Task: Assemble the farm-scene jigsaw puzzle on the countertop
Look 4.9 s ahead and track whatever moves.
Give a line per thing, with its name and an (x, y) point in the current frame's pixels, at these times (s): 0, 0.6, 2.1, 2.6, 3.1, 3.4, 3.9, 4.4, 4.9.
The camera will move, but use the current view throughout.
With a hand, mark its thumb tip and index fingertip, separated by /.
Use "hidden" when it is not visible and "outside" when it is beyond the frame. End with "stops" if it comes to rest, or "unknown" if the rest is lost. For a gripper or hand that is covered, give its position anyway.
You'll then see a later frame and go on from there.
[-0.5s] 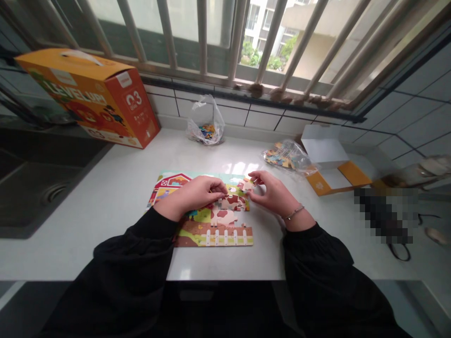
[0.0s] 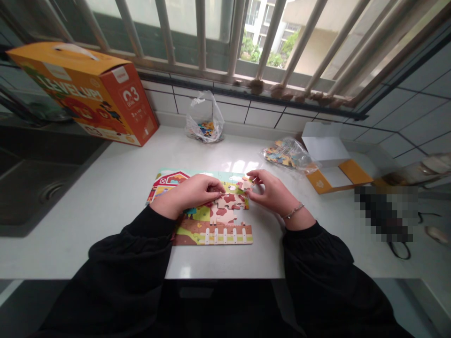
farm-scene jigsaw puzzle: (202, 208) (202, 208) (202, 208) (202, 208) (202, 208) (202, 208) (202, 208) (201, 200) (202, 182)
cow-pattern puzzle piece: (245, 185) (245, 187) (246, 206) (242, 212) (241, 213) (241, 214) (240, 214) hidden hidden
left hand: (224, 196)/(226, 198) (227, 196)/(223, 195) (226, 206)/(228, 210) (224, 206)/(228, 211) (225, 206)/(228, 210) (225, 206)/(229, 210) (224, 209)/(227, 204) (213, 233)/(216, 205) (215, 207)/(217, 184)
right hand: (248, 191)/(247, 177) (248, 196)/(245, 180) (243, 204)/(248, 205) (235, 210)/(249, 208) (234, 209)/(249, 210) (238, 211)/(252, 209) (238, 206)/(252, 206) (243, 183)/(249, 190) (229, 158)/(223, 149)

